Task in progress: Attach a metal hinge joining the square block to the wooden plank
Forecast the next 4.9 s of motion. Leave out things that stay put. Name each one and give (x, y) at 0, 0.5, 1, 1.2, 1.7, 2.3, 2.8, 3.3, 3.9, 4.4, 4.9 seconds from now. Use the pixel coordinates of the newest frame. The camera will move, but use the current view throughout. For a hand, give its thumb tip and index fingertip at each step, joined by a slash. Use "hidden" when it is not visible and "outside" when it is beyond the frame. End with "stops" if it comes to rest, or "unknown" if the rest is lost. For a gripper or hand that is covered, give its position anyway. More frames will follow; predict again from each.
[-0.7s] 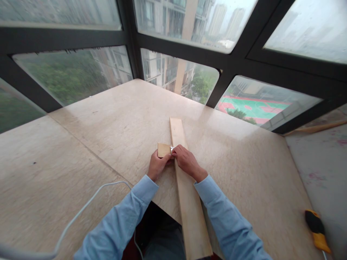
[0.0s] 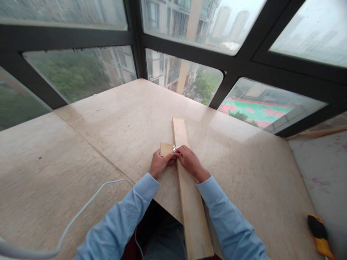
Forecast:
small metal screw: hidden hidden hidden hidden hidden hidden hidden (176, 152) (172, 149) (149, 132) (128, 135)
right hand: (176, 153)/(175, 155) (178, 153)/(175, 155) (175, 153)/(175, 155) (177, 153)/(173, 155) (177, 154)/(173, 155) (176, 154)/(174, 155) (178, 153)/(173, 153) (177, 153)/(174, 151) (180, 150)/(178, 147) (168, 140)/(167, 138) (168, 138)/(165, 137)

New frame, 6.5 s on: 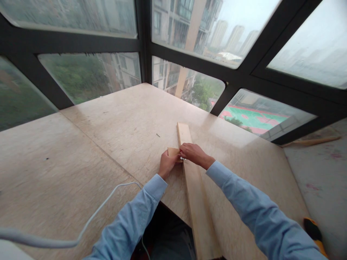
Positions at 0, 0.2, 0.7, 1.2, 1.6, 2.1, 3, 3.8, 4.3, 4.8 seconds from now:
square wooden block: (173, 152) (173, 153) (173, 153) (174, 153) (173, 154) (173, 153) (173, 153) (156, 149) (147, 153) (144, 152)
small metal screw: hidden hidden hidden hidden hidden hidden (183, 150) (166, 143) (158, 149) (158, 149)
left hand: (182, 154)/(177, 152) (183, 155)/(177, 152) (181, 155)/(177, 152) (181, 156)/(177, 152) (181, 156)/(177, 152) (181, 156)/(177, 152) (181, 156)/(177, 152) (159, 154)/(155, 142) (146, 152)/(142, 146) (180, 159)/(177, 151)
right hand: (181, 152)/(182, 153) (181, 153)/(181, 152) (181, 153)/(181, 152) (181, 152)/(182, 153) (182, 152)/(182, 153) (182, 152)/(182, 153) (185, 151)/(185, 151) (170, 146)/(168, 146) (163, 149)/(161, 148) (186, 152)/(186, 152)

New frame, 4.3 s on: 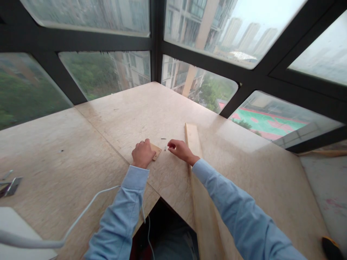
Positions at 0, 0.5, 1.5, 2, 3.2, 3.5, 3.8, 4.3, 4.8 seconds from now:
yellow and black screwdriver: (331, 249) (331, 249) (331, 249) (331, 249) (331, 249) (331, 249) (331, 249) outside outside
small metal screw: hidden hidden (183, 147) (167, 146) stops
left hand: (154, 151)/(149, 145) (188, 160)/(184, 151) (191, 167)/(191, 160) (193, 169)/(192, 165) (197, 166)/(196, 160) (198, 168)/(197, 161) (201, 169)/(198, 162) (196, 172)/(195, 163) (196, 172)/(195, 164)
right hand: (170, 149)/(168, 148) (194, 153)/(193, 153) (183, 147)/(182, 147) (172, 147)/(170, 147) (195, 160)/(195, 162) (232, 188)/(229, 188) (283, 235)/(279, 231) outside (320, 259)/outside

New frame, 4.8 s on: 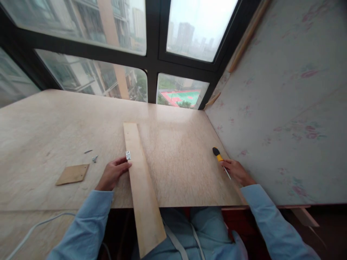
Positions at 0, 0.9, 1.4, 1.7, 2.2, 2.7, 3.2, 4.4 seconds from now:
yellow and black screwdriver: (220, 157) (126, 134) (120, 139) (121, 140) (118, 142) (122, 141) stops
left hand: (133, 164)/(131, 158) (129, 157)/(130, 159) stops
right hand: (219, 162)/(219, 164) (133, 135)/(135, 129) (126, 143)/(126, 135) (126, 143)/(127, 135) (122, 148)/(126, 136) (124, 148)/(127, 133) stops

